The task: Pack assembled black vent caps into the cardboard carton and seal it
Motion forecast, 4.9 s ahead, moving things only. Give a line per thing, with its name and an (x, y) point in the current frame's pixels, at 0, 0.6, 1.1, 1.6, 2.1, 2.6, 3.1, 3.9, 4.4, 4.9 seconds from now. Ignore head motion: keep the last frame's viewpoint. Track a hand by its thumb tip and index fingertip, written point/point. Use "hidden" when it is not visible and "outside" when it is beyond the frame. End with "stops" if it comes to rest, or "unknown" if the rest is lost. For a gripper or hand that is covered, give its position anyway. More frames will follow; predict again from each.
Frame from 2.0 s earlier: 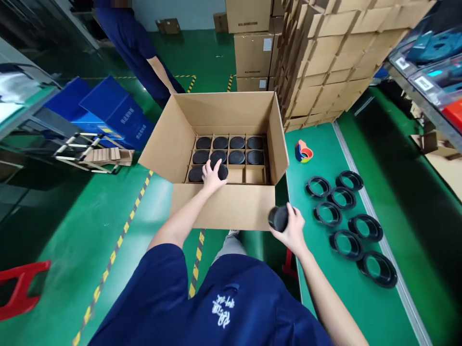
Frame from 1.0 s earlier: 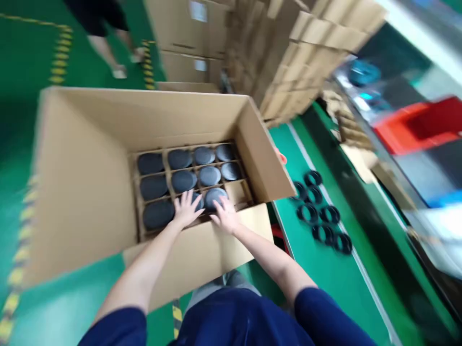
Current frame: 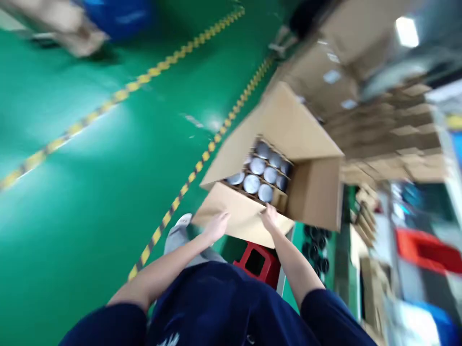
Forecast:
white label with bold text: hidden hidden hidden (393, 291) (391, 287) (397, 294) (364, 269) (380, 289) (354, 283) (251, 265)
white label with QR code: hidden hidden hidden hidden hidden hidden hidden (407, 322) (347, 292) (286, 261)
left hand: (225, 225)/(231, 218) (282, 246)/(278, 244) (368, 276)/(365, 271) (415, 295)/(399, 282) (406, 287)/(397, 278) (400, 285)/(395, 278) (401, 290)/(403, 289) (419, 324)/(412, 310) (394, 313)/(387, 295) (293, 234)/(290, 233)
right hand: (260, 215)/(262, 205) (320, 261)/(318, 256) (380, 283)/(379, 282) (401, 304)/(403, 302) (403, 303)/(399, 297) (408, 309)/(404, 307) (400, 315)/(401, 323) (414, 338)/(405, 329) unknown

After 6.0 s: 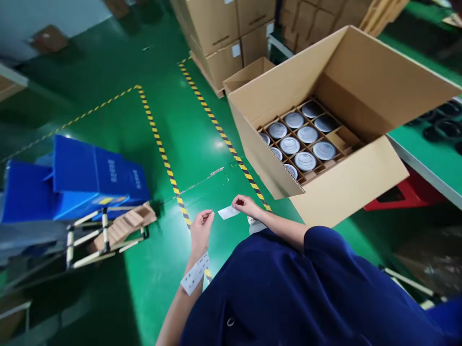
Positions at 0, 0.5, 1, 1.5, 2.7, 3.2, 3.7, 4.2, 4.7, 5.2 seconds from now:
white label with bold text: (195, 274) (197, 190) (219, 184) (236, 187) (250, 186) (250, 186) (245, 186) (268, 193) (276, 190) (280, 187)
white label with QR code: (229, 211) (247, 186) (257, 193) (269, 193) (278, 188) stops
left hand: (214, 214)/(211, 213) (237, 177)/(238, 178) (256, 188)/(256, 186) (268, 187)/(269, 184) (277, 179)/(276, 179) (279, 179)/(273, 174) (272, 174)/(268, 170) (263, 178)/(267, 182) (272, 185)/(273, 183) (276, 181)/(275, 180)
right hand: (231, 208)/(233, 207) (256, 189)/(259, 190) (264, 200)/(267, 201) (275, 199)/(280, 199) (286, 192)/(294, 199) (282, 190)/(284, 192) (248, 190)/(252, 189) (269, 200)/(274, 201) (277, 197)/(281, 197) (283, 192)/(286, 194)

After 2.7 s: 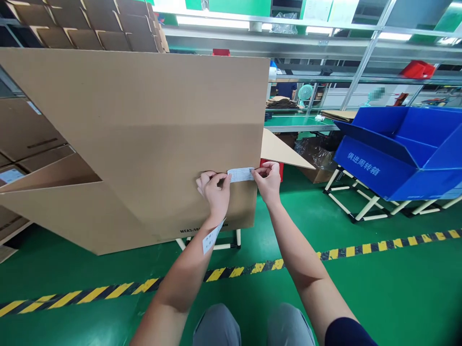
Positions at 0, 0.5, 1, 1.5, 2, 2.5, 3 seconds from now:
white label with bold text: (212, 236) (213, 241) (205, 241) (242, 199) (244, 189) stops
left hand: (229, 175)/(228, 178) (230, 180)/(218, 179) (216, 174)/(207, 181) (214, 188)/(224, 196) (233, 190)/(231, 191) (230, 186)/(229, 189) (230, 186)/(229, 189)
right hand: (252, 169)/(264, 167) (247, 174)/(251, 179) (217, 235)/(220, 233) (254, 198)/(258, 199) (253, 186)/(256, 190) (251, 179)/(254, 184) (251, 180)/(254, 185)

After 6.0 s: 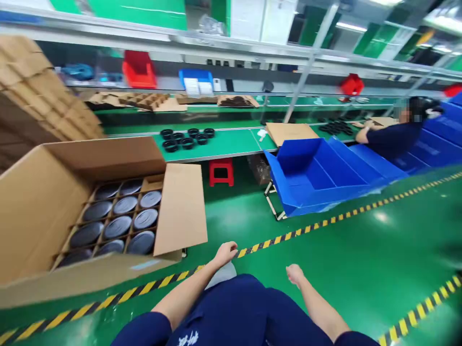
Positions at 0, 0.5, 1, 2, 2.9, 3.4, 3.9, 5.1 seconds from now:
silver utility knife: (263, 137) (263, 137) (263, 137) (259, 132) (347, 254) (323, 251) (383, 226) (346, 174)
blue corrugated plastic box: (314, 178) (314, 178) (314, 178) (314, 178) (296, 170) (316, 175) (337, 176) (318, 172)
left hand: (233, 253)/(236, 251) (220, 217)/(221, 218) (224, 202)/(224, 201) (231, 152)/(231, 156) (305, 213)/(304, 211) (334, 195)/(334, 193) (359, 145)/(354, 150) (324, 166)/(329, 162)

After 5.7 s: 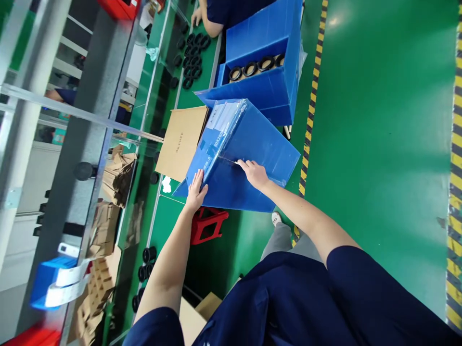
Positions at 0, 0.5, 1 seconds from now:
silver utility knife: (239, 163) (261, 171) (239, 166)
right hand: (244, 167)/(237, 162) (266, 177)/(261, 172) (243, 169)/(239, 167)

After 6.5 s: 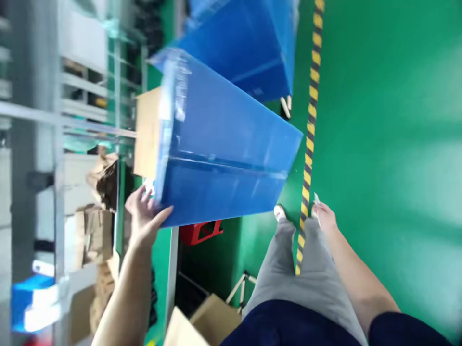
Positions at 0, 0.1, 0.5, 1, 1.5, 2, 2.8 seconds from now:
silver utility knife: (317, 203) (329, 191) (146, 204) (146, 214) (123, 205) (123, 215) (149, 191)
blue corrugated plastic box: hidden (210, 152) (154, 200) (138, 216) (133, 212) (134, 209) (150, 189)
right hand: (314, 202)/(316, 204) (324, 184)/(326, 183) (146, 218)/(152, 213) (148, 226)/(164, 225) (137, 227)/(154, 221) (131, 238)/(152, 229) (153, 214)/(169, 209)

